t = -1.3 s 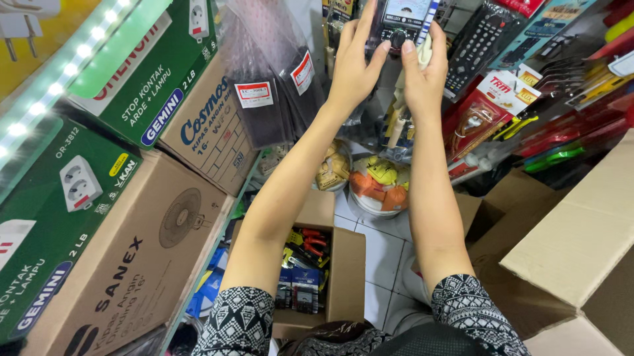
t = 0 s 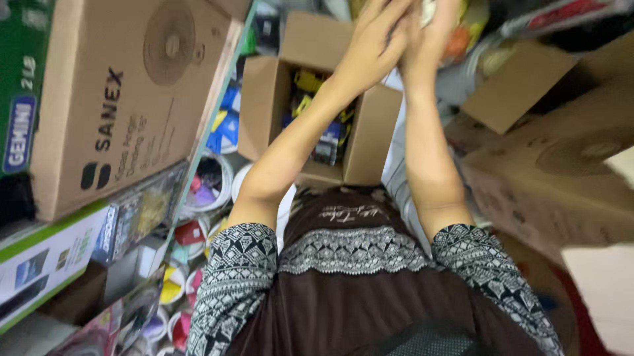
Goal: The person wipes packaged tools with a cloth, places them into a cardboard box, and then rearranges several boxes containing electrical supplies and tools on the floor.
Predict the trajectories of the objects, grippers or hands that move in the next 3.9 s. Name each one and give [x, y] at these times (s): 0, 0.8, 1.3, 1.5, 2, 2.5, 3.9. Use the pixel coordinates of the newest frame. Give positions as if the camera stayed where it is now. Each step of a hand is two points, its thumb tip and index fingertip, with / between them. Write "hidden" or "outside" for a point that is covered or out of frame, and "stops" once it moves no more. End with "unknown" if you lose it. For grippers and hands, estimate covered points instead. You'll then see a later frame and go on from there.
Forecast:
open cardboard box of tools: [319, 114] [318, 119] [330, 127] [328, 119] [328, 112] [328, 116] [320, 113]
pale yellow cloth: hidden hidden hidden hidden hidden [373, 148] [352, 126]
blue-carded multimeter pack: [328, 141] [328, 141] [328, 141] [328, 141] [328, 141] [328, 141] [333, 110]
left hand: [402, 29]/[408, 0] [299, 129]/[289, 107] [296, 123]/[293, 125] [295, 121]/[293, 122] [298, 122]/[285, 109] [328, 142]/[325, 126] [320, 119]/[326, 114]

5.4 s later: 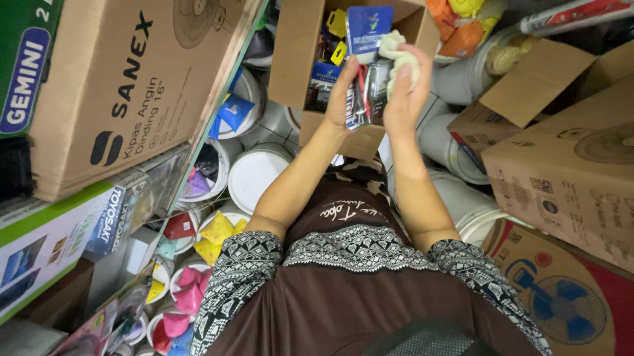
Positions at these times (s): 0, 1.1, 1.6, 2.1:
pale yellow cloth: [399, 59] [414, 87] [391, 116] [413, 112]
blue-carded multimeter pack: [368, 67] [358, 48] [365, 46] [406, 38]
left hand: [353, 59]/[378, 50] [328, 8]/[368, 16] [340, 8]/[365, 16] [339, 20]/outside
right hand: [407, 71]/[409, 47] [406, 99]/[418, 79] [394, 107]/[403, 101] [434, 92]/[441, 82]

